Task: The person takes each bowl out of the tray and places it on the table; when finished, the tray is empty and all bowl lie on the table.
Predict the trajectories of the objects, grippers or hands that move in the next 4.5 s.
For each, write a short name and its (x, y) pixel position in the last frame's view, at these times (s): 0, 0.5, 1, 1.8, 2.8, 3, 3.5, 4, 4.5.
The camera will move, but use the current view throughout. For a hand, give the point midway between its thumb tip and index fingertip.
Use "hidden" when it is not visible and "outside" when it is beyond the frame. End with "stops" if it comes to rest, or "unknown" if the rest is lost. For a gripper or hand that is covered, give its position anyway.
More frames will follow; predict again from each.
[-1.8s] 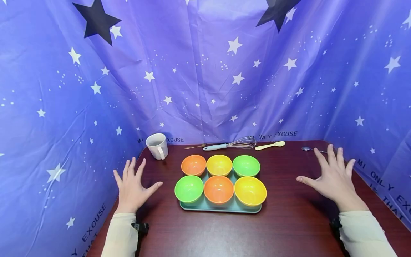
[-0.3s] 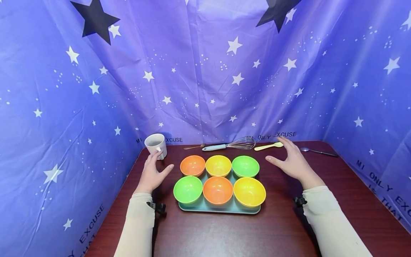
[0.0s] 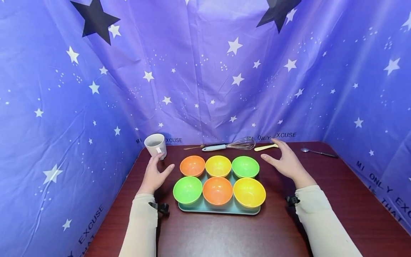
green plastic bowl: (245, 168) (245, 168) (245, 168) (245, 168) (245, 168) (245, 167) (250, 164) (260, 161) (264, 165)
left hand: (171, 160) (176, 162) (178, 165) (182, 168) stops
right hand: (271, 148) (266, 153) (264, 157) (260, 161) (258, 163) (258, 162) (263, 160) (274, 158) (277, 160)

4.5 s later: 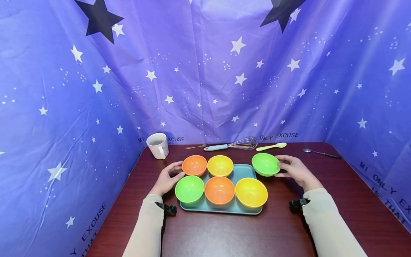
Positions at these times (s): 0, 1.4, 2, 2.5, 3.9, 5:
right hand: (280, 161) (281, 162) (284, 154) (276, 147) (240, 146) (231, 160)

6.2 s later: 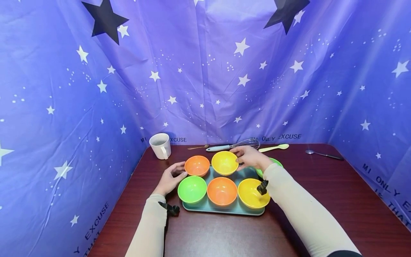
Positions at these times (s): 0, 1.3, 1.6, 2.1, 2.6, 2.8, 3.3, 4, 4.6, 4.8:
yellow plastic bowl: (225, 163) (246, 151) (255, 151) (272, 147) (287, 146) (290, 147) (297, 151) (301, 157) (300, 165) (300, 168)
right hand: (236, 158) (259, 147) (270, 147) (286, 144) (303, 144) (305, 146) (311, 150) (314, 158) (316, 165) (316, 167)

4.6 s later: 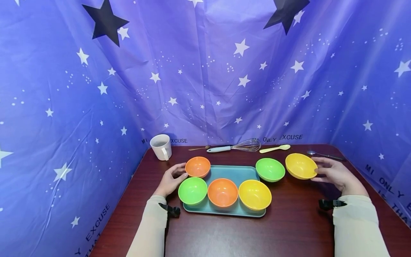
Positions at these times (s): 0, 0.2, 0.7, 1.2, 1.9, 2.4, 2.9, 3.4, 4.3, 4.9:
left hand: (189, 170) (189, 170) (189, 170) (189, 170) (189, 170) (190, 170) (188, 170) (183, 172) (184, 186) (187, 191)
right hand: (317, 166) (317, 168) (318, 170) (318, 170) (317, 170) (321, 162) (316, 151) (303, 145) (270, 137) (252, 138)

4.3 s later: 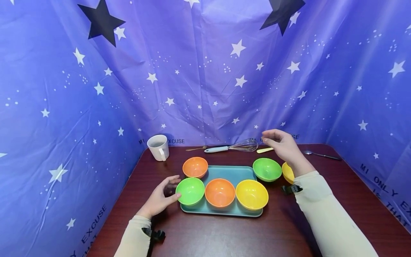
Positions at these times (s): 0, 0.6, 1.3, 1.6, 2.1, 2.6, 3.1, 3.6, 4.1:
orange plastic bowl: (195, 168) (195, 168) (195, 168) (195, 168) (195, 168) (195, 168) (195, 167) (198, 162) (204, 154)
right hand: (266, 137) (249, 138) (224, 146) (214, 151) (206, 156) (206, 162) (206, 163) (209, 157) (216, 150)

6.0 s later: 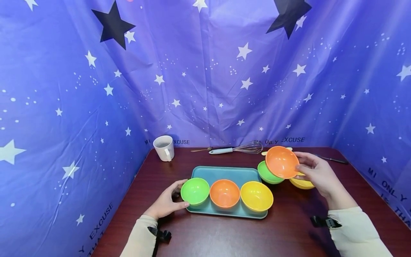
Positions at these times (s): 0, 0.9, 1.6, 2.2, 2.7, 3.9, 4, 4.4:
orange plastic bowl: (283, 163) (311, 162) (329, 161) (336, 166) (337, 172) (336, 178) stops
right hand: (297, 160) (328, 163) (346, 166) (352, 171) (356, 177) (357, 180) stops

